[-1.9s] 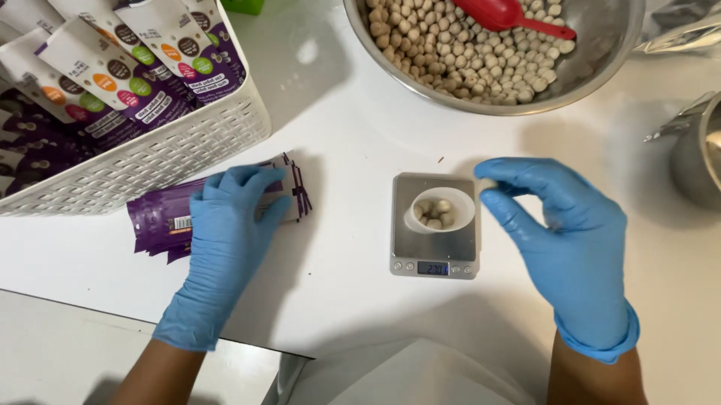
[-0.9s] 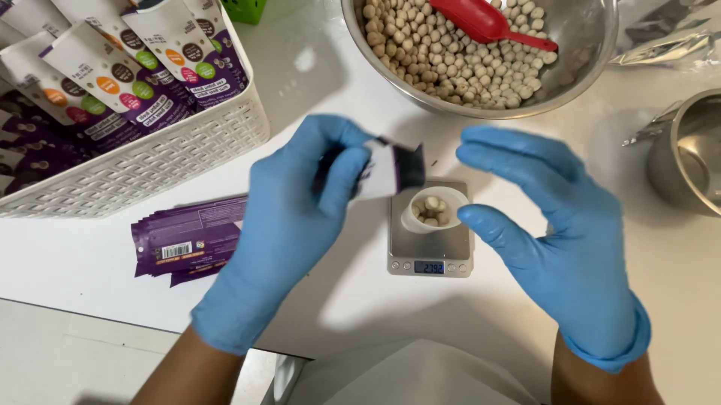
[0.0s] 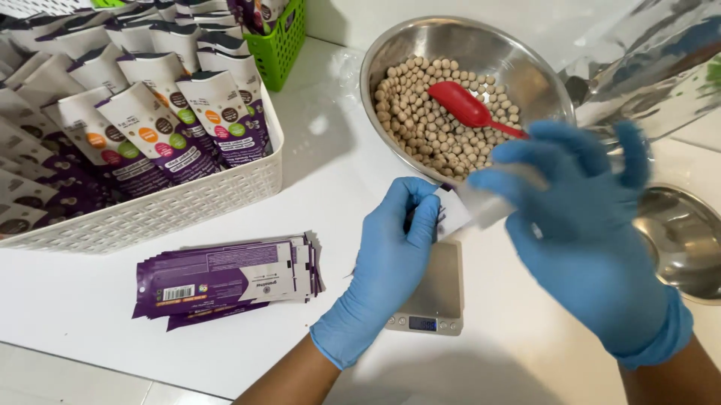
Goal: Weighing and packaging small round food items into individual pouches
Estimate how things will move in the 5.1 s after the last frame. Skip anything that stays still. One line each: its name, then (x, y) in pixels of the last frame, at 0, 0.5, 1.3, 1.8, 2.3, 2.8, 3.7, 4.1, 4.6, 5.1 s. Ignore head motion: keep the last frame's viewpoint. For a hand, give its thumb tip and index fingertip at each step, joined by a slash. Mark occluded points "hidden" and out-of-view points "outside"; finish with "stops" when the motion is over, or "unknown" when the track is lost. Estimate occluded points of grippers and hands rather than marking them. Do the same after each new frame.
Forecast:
small translucent plastic cup: (496, 197) (536, 178) (454, 265) stops
red plastic scoop: (467, 108) (467, 108) (467, 108) (467, 108) (467, 108) (467, 108) (467, 108) (467, 108) (467, 108) (463, 124)
purple and white pouch: (442, 216) (435, 218) (426, 257) (445, 257) (441, 278) (425, 282) (303, 219) (206, 106) (247, 115) (235, 113)
left hand: (430, 198)/(433, 200) (418, 188)/(423, 197) (404, 228)/(407, 230) (483, 293)/(465, 213) (476, 289)/(483, 252) (459, 259)/(447, 202) (274, 183)/(326, 161) (201, 138)/(222, 151) (279, 164)/(276, 177) (411, 131)/(411, 111)
right hand: (527, 192)/(499, 173) (534, 184)/(524, 162) (478, 302)/(473, 299) (414, 309)/(405, 295) (415, 325)/(416, 308) (409, 334)/(403, 313) (330, 221)/(307, 201) (207, 85)/(228, 106) (429, 54)/(438, 64) (488, 115)/(486, 115)

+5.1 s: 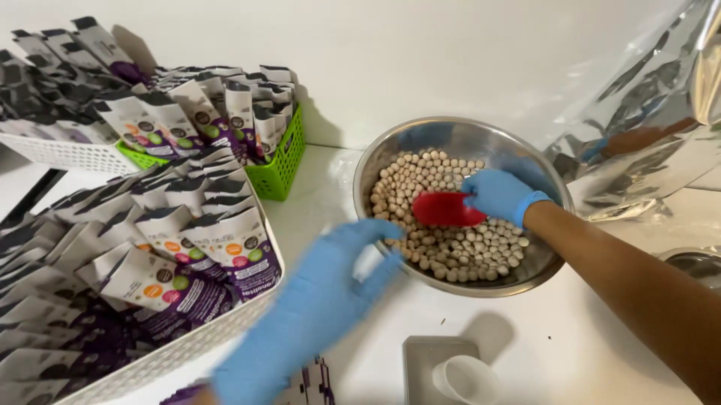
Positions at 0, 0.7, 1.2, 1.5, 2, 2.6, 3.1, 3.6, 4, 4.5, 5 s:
small translucent plastic cup: (465, 380) (465, 380) (455, 368) (446, 383) (444, 378) (444, 378) (447, 372) (478, 290) (516, 275) (473, 372) (473, 372)
red plastic scoop: (453, 209) (429, 223) (532, 358) (515, 263) (445, 206) stops
purple and white pouch: outside outside outside outside outside outside (351, 366) (417, 364) (403, 346) (381, 358) outside
scoopful of beige food balls: hidden (405, 218) (523, 358) (438, 389) (438, 389) (438, 389) (442, 380) (435, 320) hidden hidden hidden
left hand: (387, 258)/(387, 235) (412, 269)/(391, 212) outside/(478, 338) outside/(452, 326) (293, 398)/(285, 374) (287, 401)/(288, 388) (347, 332)/(346, 332) (412, 313)/(416, 314) (389, 298)/(390, 303) (362, 311)/(364, 314) (382, 387)/(390, 385)
right hand: (476, 198)/(475, 196) (438, 226)/(432, 212) (552, 335)/(555, 338) (559, 233)/(560, 251) (451, 247)/(442, 235) (454, 339)/(442, 317) outside/(436, 357) (493, 330)/(450, 304) (500, 330)/(512, 265) outside outside/(443, 358)

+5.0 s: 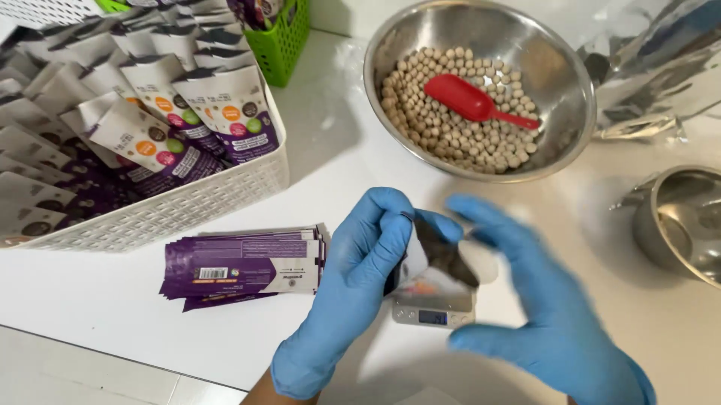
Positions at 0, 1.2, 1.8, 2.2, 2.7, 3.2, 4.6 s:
red plastic scoop: (467, 100) (467, 100) (467, 100) (467, 100) (467, 100) (467, 100) (535, 109)
purple and white pouch: (428, 264) (356, 283) (168, 100) (152, 115) (206, 117) (200, 119) (196, 128)
left hand: (407, 221)/(413, 226) (370, 194)/(416, 196) (175, 136)/(173, 157) (197, 143)/(178, 164) (173, 152)/(183, 145) (210, 170)/(221, 170) (487, 276)/(488, 218)
right hand: (445, 326)/(460, 219) (366, 354)/(352, 300) (191, 93)/(212, 97) (191, 129)/(185, 111) (243, 171)/(241, 171) (264, 70)/(257, 86) (566, 107)/(549, 101)

